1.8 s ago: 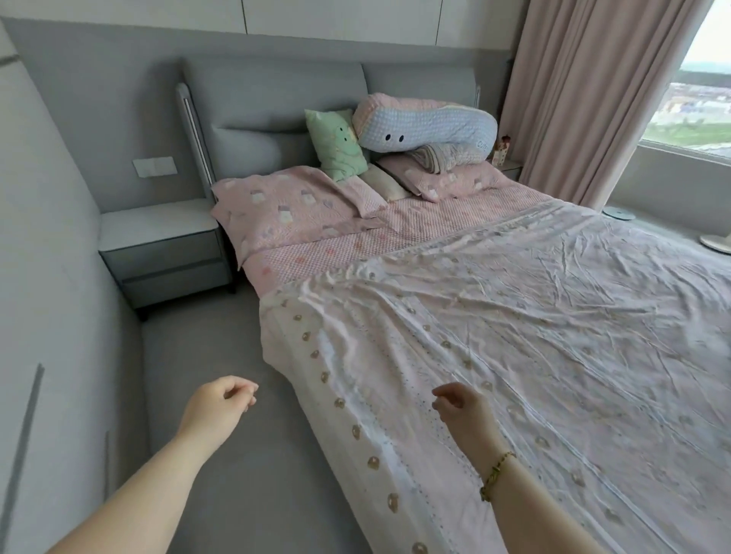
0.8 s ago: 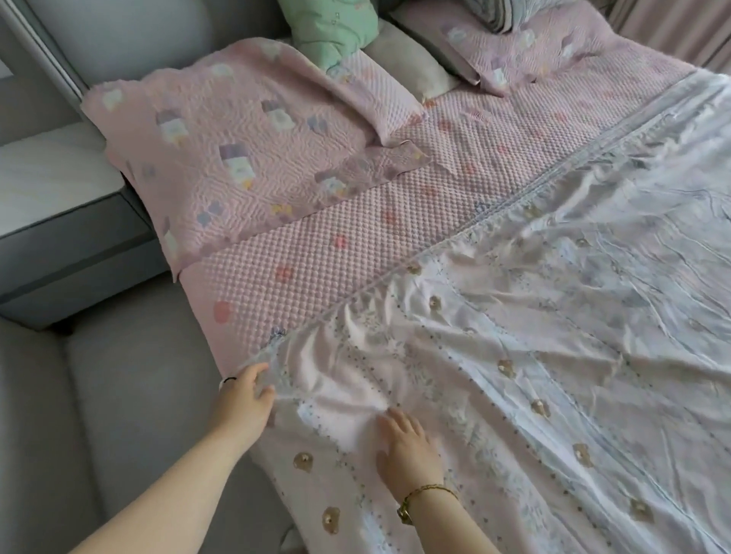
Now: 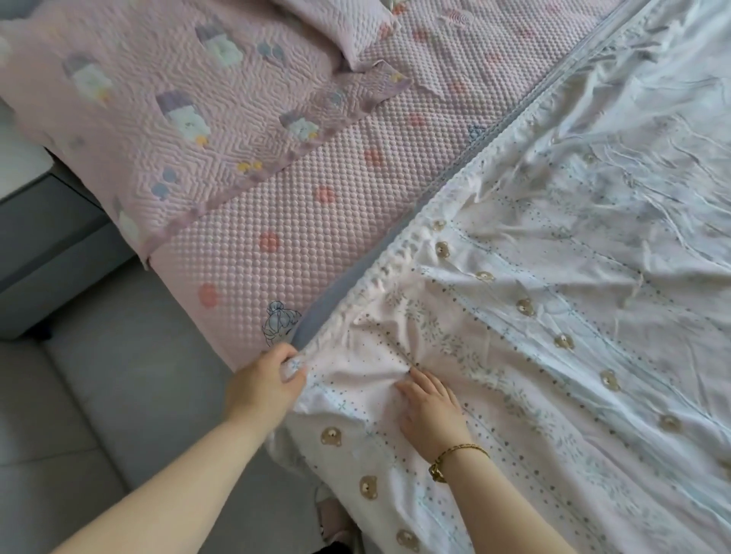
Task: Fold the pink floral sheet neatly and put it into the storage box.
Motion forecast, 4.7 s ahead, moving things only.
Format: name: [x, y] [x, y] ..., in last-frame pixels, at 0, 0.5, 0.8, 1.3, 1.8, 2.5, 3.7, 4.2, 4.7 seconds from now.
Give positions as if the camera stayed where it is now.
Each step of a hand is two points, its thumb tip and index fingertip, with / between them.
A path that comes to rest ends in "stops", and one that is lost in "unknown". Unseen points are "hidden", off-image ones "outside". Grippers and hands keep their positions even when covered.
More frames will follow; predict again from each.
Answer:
pink floral sheet with bear print: [571, 308] [709, 319] outside hidden hidden hidden outside outside outside
left hand: [305, 357]/[299, 359] [347, 496]/[325, 453] outside outside outside outside outside outside outside
right hand: [399, 399]/[391, 368] [422, 408]/[410, 399] [481, 412]/[481, 439] outside outside unknown

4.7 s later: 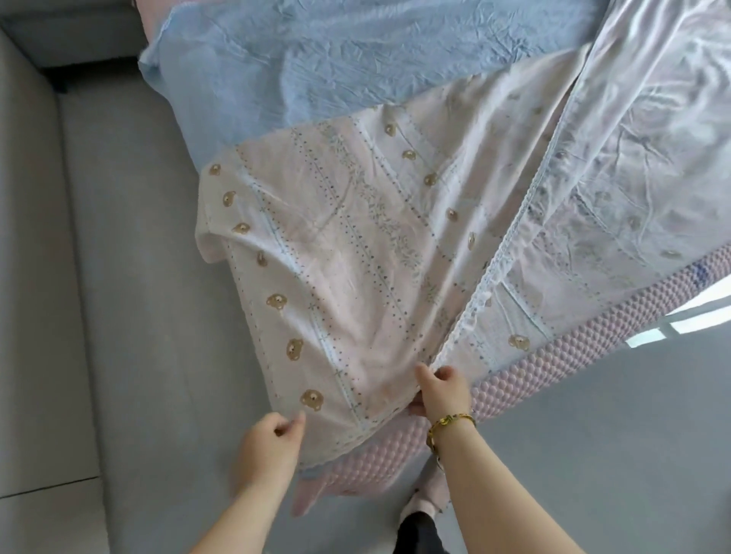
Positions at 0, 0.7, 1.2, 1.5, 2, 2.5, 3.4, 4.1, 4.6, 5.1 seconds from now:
pink floral sheet with bear print: [480, 223] [510, 199] [540, 206] [548, 196] [569, 180] [596, 177] [672, 138] [687, 143] outside outside
left hand: [303, 408]/[297, 437] [488, 309]/[487, 303] [493, 401]/[498, 370] [552, 313]/[538, 300] [618, 227]/[600, 224] [646, 259]/[638, 261] [707, 157]/[702, 163] outside/[725, 203] outside outside
right hand: [415, 367]/[425, 382] [525, 232]/[543, 205] [599, 290]/[617, 291] [591, 262]/[596, 264] [620, 191]/[633, 176] [679, 221]/[683, 215] [717, 129]/[696, 134] outside outside outside

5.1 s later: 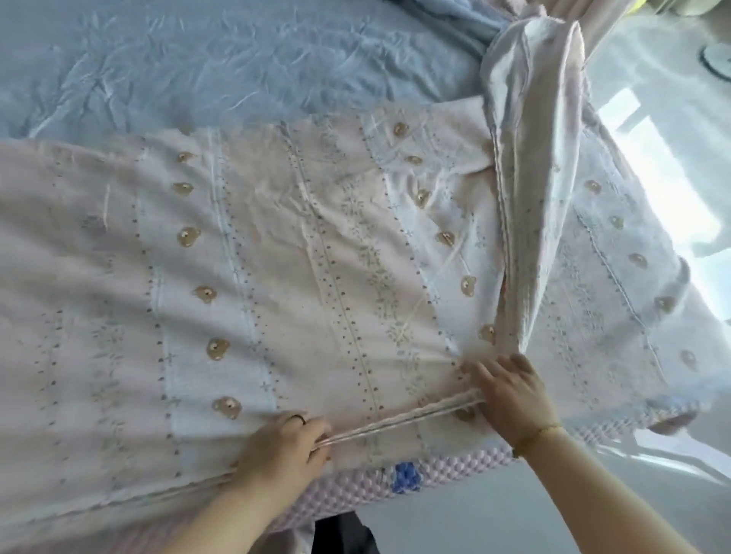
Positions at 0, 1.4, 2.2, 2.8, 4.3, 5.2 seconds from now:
pink floral sheet with bear print: [314, 291] [501, 254] [510, 252] [564, 232] [614, 221] [613, 232]
left hand: [323, 521]/[322, 477] [573, 360]/[553, 383] [605, 348]/[604, 351] [642, 313]/[628, 312] [712, 251]/[712, 230] [696, 342]/outside
right hand: [496, 430]/[476, 387] [706, 272]/[684, 276] [663, 277]/[667, 253] outside/[720, 230] outside/[721, 235] [701, 304]/[696, 322]

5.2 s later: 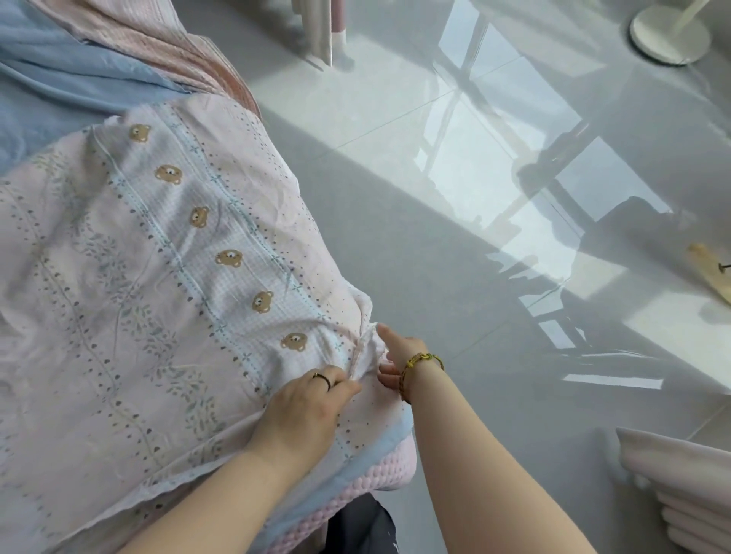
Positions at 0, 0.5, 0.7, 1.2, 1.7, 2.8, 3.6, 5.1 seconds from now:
pink floral sheet with bear print: [171, 314] [164, 318] [174, 330] [170, 342] [151, 353] [273, 281] [254, 286] outside
left hand: [332, 411]/[361, 383] [307, 421]/[320, 391] [318, 485]/[343, 435] [359, 502]/[377, 456] [334, 460]/[339, 430] [440, 366]/[429, 343] [451, 325]/[431, 293] [41, 392]/[20, 400]
right hand: [374, 330]/[378, 351] [408, 307]/[407, 296] [419, 326]/[416, 325] [404, 366]/[409, 354] [398, 377]/[417, 357] [434, 327]/[404, 353] [461, 311]/[473, 279] [176, 173]/[223, 172]

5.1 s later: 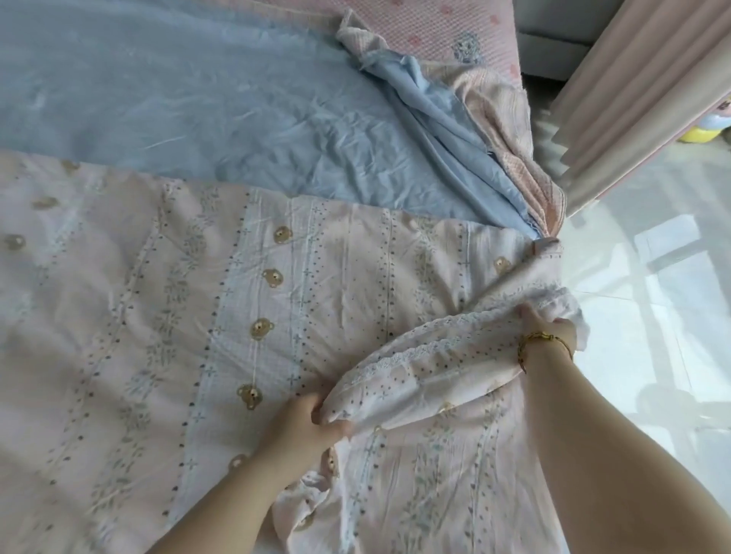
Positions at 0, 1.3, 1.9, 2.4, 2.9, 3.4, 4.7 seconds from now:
pink floral sheet with bear print: [263, 354] [247, 389] [221, 432] [223, 457] [255, 453] [257, 397] [260, 360]
left hand: [352, 416]/[340, 413] [276, 472]/[276, 490] [245, 544]/[221, 528] outside outside [279, 391]/[282, 408] [327, 372]/[321, 372]
right hand: [524, 306]/[544, 320] [428, 383]/[432, 349] outside outside outside [463, 438]/[490, 398] [397, 428]/[418, 367]

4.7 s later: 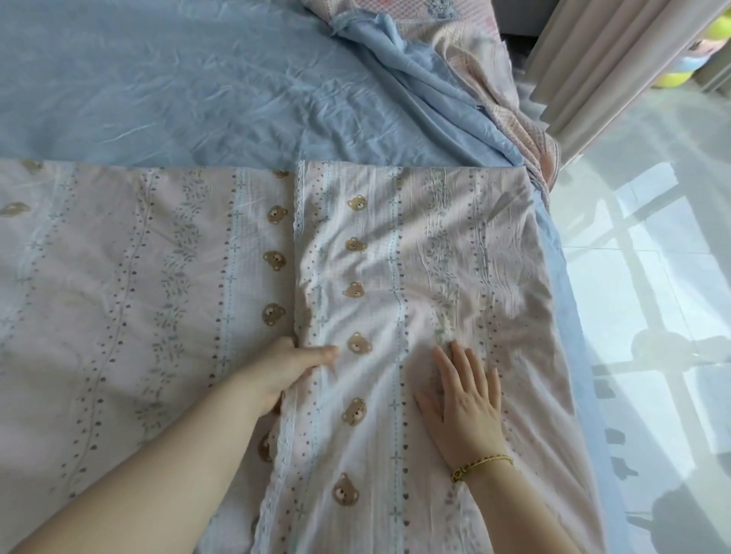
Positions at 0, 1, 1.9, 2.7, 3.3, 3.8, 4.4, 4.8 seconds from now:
pink floral sheet with bear print: [274, 343] [254, 435] [275, 349] outside outside [21, 324] [54, 324] [50, 322]
left hand: [346, 347]/[337, 348] [294, 509]/[247, 457] [493, 325]/[519, 267] [24, 301]/[35, 219] [23, 237]/[21, 232] [32, 188]/[31, 183] [84, 154]/[83, 151] [50, 140]/[27, 135]
right hand: [428, 390]/[437, 330] [578, 528]/[589, 550] [466, 471]/[466, 416] outside [159, 393]/[212, 350] [219, 384]/[242, 382] [230, 378]/[250, 379] [234, 381]/[257, 374]

